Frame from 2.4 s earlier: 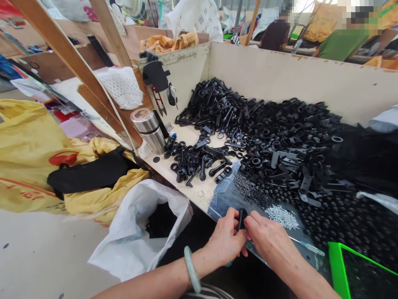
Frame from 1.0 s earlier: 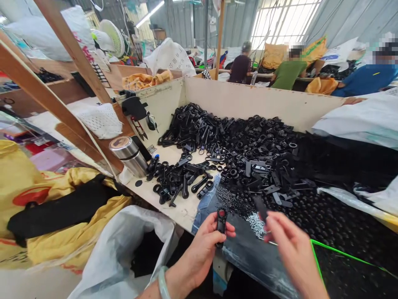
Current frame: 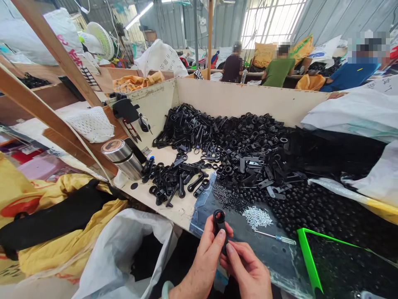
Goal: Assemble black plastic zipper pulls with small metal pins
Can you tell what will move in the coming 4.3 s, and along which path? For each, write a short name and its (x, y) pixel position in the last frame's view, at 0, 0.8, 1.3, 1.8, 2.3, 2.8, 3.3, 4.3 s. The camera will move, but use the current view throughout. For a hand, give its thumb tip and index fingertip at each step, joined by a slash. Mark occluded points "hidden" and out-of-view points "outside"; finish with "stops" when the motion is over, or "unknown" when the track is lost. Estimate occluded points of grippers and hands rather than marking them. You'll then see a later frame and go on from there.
black plastic zipper pull body: (220, 228) (220, 231) (231, 243) (227, 241) (226, 244) (224, 237) (220, 237) (233, 229)
flat black zipper pull cover: (222, 236) (220, 234) (231, 245) (227, 243) (226, 245) (223, 239) (219, 239) hidden
left hand: (224, 229)/(228, 226) (226, 230)/(230, 230) (238, 252)/(242, 248) (234, 258)/(239, 245) (223, 259)/(228, 265) (225, 247)/(232, 239) (220, 248)/(226, 235) (229, 230)/(238, 233)
right hand: (228, 247)/(224, 246) (224, 253)/(225, 265) (228, 243)/(221, 231) (225, 246)/(220, 233) (223, 248)/(220, 242) (219, 242)/(213, 231) (223, 244)/(214, 227) (278, 228)/(272, 223)

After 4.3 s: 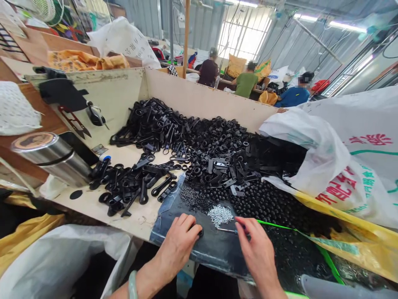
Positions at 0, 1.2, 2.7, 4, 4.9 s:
left hand: (194, 233)/(203, 234) (198, 233)/(202, 231) (203, 234)/(205, 229) stops
right hand: (237, 225)/(233, 220) (203, 235)/(203, 232) (214, 228)/(213, 230) (213, 224)/(211, 226) (212, 232)/(210, 230)

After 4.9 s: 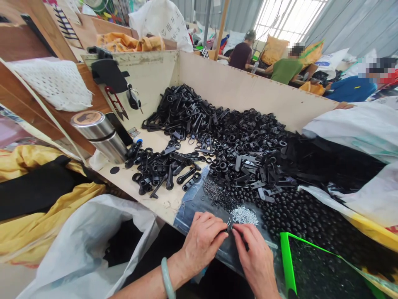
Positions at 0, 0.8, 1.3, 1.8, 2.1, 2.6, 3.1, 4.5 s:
grey electric screwdriver: hidden hidden hidden hidden (319, 249) (295, 238) (287, 231) hidden
left hand: (226, 232)/(229, 229) (226, 232)/(228, 232) stops
right hand: (235, 232)/(232, 230) (231, 231)/(229, 235) (251, 265)/(244, 254) unknown

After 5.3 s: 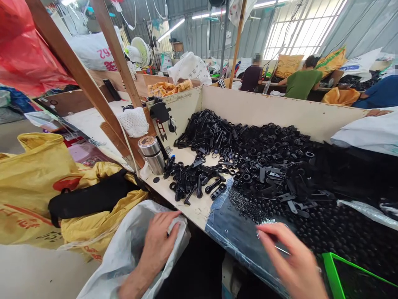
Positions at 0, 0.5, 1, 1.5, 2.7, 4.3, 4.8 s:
black plastic zipper pull body: (218, 192) (218, 192) (218, 192) (218, 192) (218, 192) (227, 219) (230, 242)
left hand: (177, 221)/(182, 214) (222, 214)/(226, 217) (220, 213)/(222, 217) (237, 221)/(236, 231) (237, 225)/(234, 234) (234, 218)/(233, 217) (238, 252)/(239, 244)
right hand: (266, 237)/(262, 230) (255, 220)/(253, 221) (248, 216)/(247, 218) (245, 227)/(240, 228) (242, 233)/(237, 227) (247, 237)/(244, 235) (239, 244)/(236, 242)

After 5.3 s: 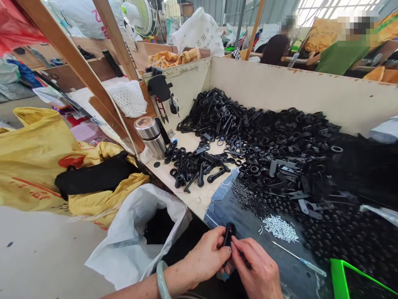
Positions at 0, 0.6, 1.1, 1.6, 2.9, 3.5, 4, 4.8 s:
black plastic zipper pull body: (228, 237) (229, 235) (230, 235) (231, 234) (231, 235) (228, 237) (232, 224) (243, 233)
left hand: (231, 252)/(236, 245) (231, 244)/(233, 244) (230, 243)/(233, 245) (229, 242)/(232, 245) (234, 255)/(231, 245) (233, 252)/(235, 235) (230, 240)/(241, 221) (251, 235)/(250, 227)
right hand: (236, 246)/(230, 241) (236, 252)/(230, 242) (238, 257)/(230, 245) (241, 258)/(232, 249) (242, 243)/(235, 250) (253, 223)/(248, 223) (285, 190)/(287, 187) (246, 243)/(243, 238)

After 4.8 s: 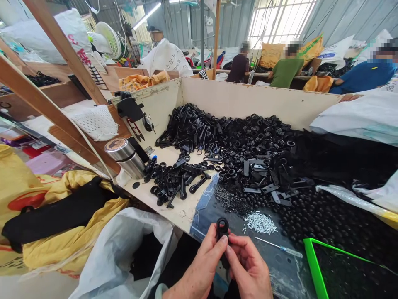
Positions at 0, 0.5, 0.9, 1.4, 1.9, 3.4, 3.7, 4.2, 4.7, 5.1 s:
black plastic zipper pull body: (222, 236) (221, 238) (223, 238) (224, 237) (222, 234) (217, 240) (211, 229) (217, 225) (225, 230) (233, 234)
flat black zipper pull cover: (223, 242) (222, 244) (224, 245) (225, 245) (223, 239) (217, 241) (212, 231) (218, 226) (226, 230) (233, 234)
left hand: (229, 236)/(230, 229) (228, 238)/(230, 226) (230, 239)/(234, 234) (226, 236)/(233, 232) (227, 232)/(232, 230) (226, 245)/(218, 212) (215, 223)/(218, 222) (206, 211)/(208, 206) (233, 224)/(241, 224) (224, 214)/(231, 210)
right hand: (226, 246)/(226, 241) (226, 249)/(224, 242) (229, 252)/(228, 246) (227, 247)/(226, 243) (229, 257)/(226, 240) (234, 243)/(224, 226) (226, 237)/(215, 240) (228, 238)/(224, 230) (254, 194)/(251, 194) (243, 237)/(238, 232)

